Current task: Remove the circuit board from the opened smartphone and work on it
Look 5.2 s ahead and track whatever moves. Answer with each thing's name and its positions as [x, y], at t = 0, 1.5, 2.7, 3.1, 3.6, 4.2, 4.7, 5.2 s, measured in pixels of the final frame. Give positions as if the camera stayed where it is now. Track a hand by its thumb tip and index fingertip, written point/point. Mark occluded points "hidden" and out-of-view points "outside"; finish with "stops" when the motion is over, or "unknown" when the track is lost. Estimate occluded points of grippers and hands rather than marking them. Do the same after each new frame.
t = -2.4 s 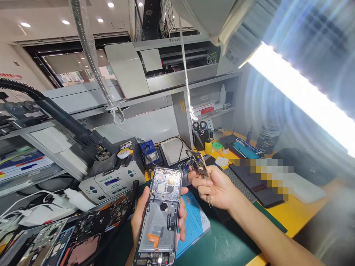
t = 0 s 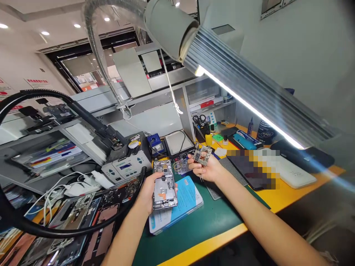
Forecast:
opened smartphone chassis: [164, 185] [167, 204] [166, 206] stops
phone circuit board: [202, 154] [188, 183] [182, 170] [179, 175] [177, 170] [179, 171] [179, 169] [177, 167]
metal tweezers: [201, 176] [186, 159] [192, 150] [189, 153] [192, 154] [193, 155] [195, 149] [196, 152]
left hand: [165, 174]/[172, 176] [163, 191]/[159, 199] [176, 170]/[177, 176] [172, 171]/[176, 176] [170, 176]/[175, 171] [169, 178]/[174, 170] [169, 181]/[174, 171] [168, 180]/[166, 164]
right hand: [193, 151]/[190, 156] [183, 168]/[184, 168] [184, 162]/[190, 165] [182, 167]/[188, 169] [182, 168]/[182, 167] [184, 173]/[183, 169] [187, 156]/[183, 160] [183, 169]/[192, 170]

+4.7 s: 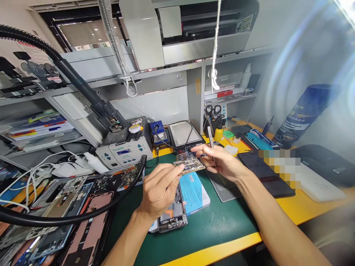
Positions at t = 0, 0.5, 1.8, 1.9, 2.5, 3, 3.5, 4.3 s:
metal tweezers: [212, 143] [213, 147] [212, 145] [210, 147] [204, 148] [204, 148] stops
left hand: [175, 176]/[185, 166] [174, 175]/[174, 156] [176, 171]/[179, 170] [177, 173]/[180, 170] [185, 180]/[188, 174] [184, 178]/[187, 169] [181, 178]/[186, 167] [180, 178]/[185, 167]
right hand: [202, 150]/[194, 154] [195, 164]/[204, 167] [194, 161]/[199, 164] [193, 161]/[198, 166] [190, 163]/[192, 167] [190, 164]/[189, 166] [192, 166]/[190, 165] [193, 158]/[198, 165]

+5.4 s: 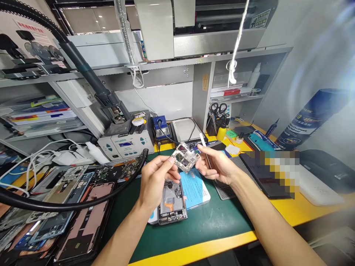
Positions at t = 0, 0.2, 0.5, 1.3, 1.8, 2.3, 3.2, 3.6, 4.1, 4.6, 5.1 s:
phone circuit board: [185, 157] [183, 158] [186, 160] [184, 161] [182, 159] [183, 156] [185, 159] [181, 161] [181, 162] [180, 186] [183, 161]
metal tweezers: [206, 151] [209, 146] [206, 148] [204, 149] [205, 149] [205, 148] [209, 146] [206, 149] [206, 150] [196, 155] [207, 145]
left hand: [174, 158]/[176, 164] [172, 157]/[174, 163] [176, 158]/[177, 168] [173, 158]/[176, 166] [171, 156]/[173, 165] [175, 156]/[176, 159] [174, 158]/[177, 155] [170, 155]/[171, 165] [170, 154]/[171, 162] [182, 163]/[176, 175] [172, 159]/[176, 167]
right hand: [197, 145]/[196, 168] [194, 153]/[197, 165] [194, 158]/[199, 167] [193, 159]/[200, 167] [193, 155]/[199, 167] [194, 152]/[194, 165] [196, 157]/[190, 156] [193, 158]/[194, 172] [193, 160]/[194, 173] [190, 172]/[189, 174] [195, 159]/[199, 162]

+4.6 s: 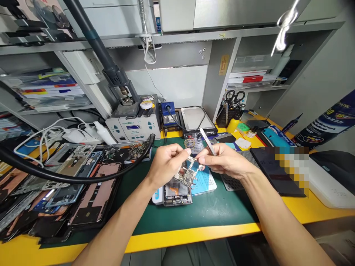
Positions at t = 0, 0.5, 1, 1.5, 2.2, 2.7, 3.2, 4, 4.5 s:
phone circuit board: [188, 172] [193, 148] [194, 149] [194, 149] [192, 149] [192, 149] [200, 143] [201, 148] [204, 149]
metal tweezers: [208, 143] [222, 133] [223, 133] [223, 134] [224, 133] [223, 133] [224, 133] [236, 127] [232, 133]
left hand: [193, 150]/[185, 162] [182, 145]/[186, 153] [181, 146]/[186, 154] [181, 146]/[186, 153] [177, 149]/[184, 154] [178, 149]/[184, 153] [188, 152]/[191, 146] [192, 151]/[192, 158] [196, 156]/[196, 163]
right hand: [200, 160]/[198, 162] [207, 147]/[210, 151] [210, 149]/[210, 151] [209, 150]/[210, 152] [210, 150]/[211, 152] [209, 149]/[208, 150] [213, 140]/[214, 145] [217, 140]/[223, 146] [204, 150]/[208, 139]

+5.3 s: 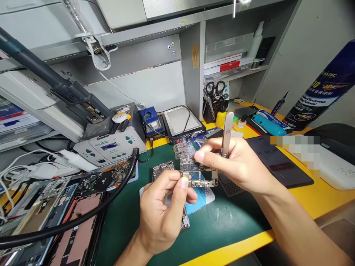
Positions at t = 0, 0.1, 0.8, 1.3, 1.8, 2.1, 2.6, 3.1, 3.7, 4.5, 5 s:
phone circuit board: [199, 171] [198, 170] [199, 170] [198, 170] [198, 171] [198, 170] [198, 169] [197, 169] [197, 168] [183, 174] [184, 170]
metal tweezers: [227, 136] [227, 135] [226, 132] [226, 132] [227, 132] [226, 133] [224, 135] [224, 135] [223, 136] [210, 143] [207, 139]
left hand: [185, 180]/[191, 188] [185, 179]/[190, 188] [186, 180]/[191, 188] [184, 179]/[191, 188] [185, 179]/[189, 188] [186, 178]/[191, 188] [186, 178]/[191, 188] [185, 178]/[190, 187] [187, 178]/[191, 187] [168, 162]/[171, 178] [168, 169]/[174, 174]
right hand: [194, 154]/[206, 168] [195, 154]/[208, 168] [198, 150]/[225, 164] [198, 150]/[225, 164] [199, 151]/[200, 162] [199, 163]/[195, 160] [198, 165]/[194, 160] [198, 166]/[195, 160] [197, 165]/[194, 160] [190, 178]/[196, 170] [189, 169]/[195, 165]

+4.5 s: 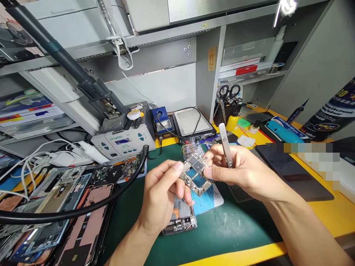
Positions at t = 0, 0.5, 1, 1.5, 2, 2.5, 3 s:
opened smartphone chassis: [180, 209] [180, 209] [180, 209] [180, 209] [180, 209] [167, 208] [188, 221]
phone circuit board: [196, 174] [196, 170] [197, 169] [200, 163] [201, 183] [201, 183] hidden
metal tweezers: [226, 146] [223, 142] [221, 140] [217, 142] [226, 152] [197, 235] [230, 177]
left hand: [182, 161]/[184, 177] [182, 168]/[187, 173] [185, 166]/[186, 173] [157, 152]/[159, 149] [164, 163]/[163, 163] [160, 163]/[158, 161] [142, 194]/[153, 182]
right hand: [203, 179]/[210, 171] [203, 170]/[209, 166] [204, 162]/[208, 167] [211, 161]/[213, 163] [218, 162]/[224, 175] [183, 248]/[196, 263] [222, 191]/[230, 210]

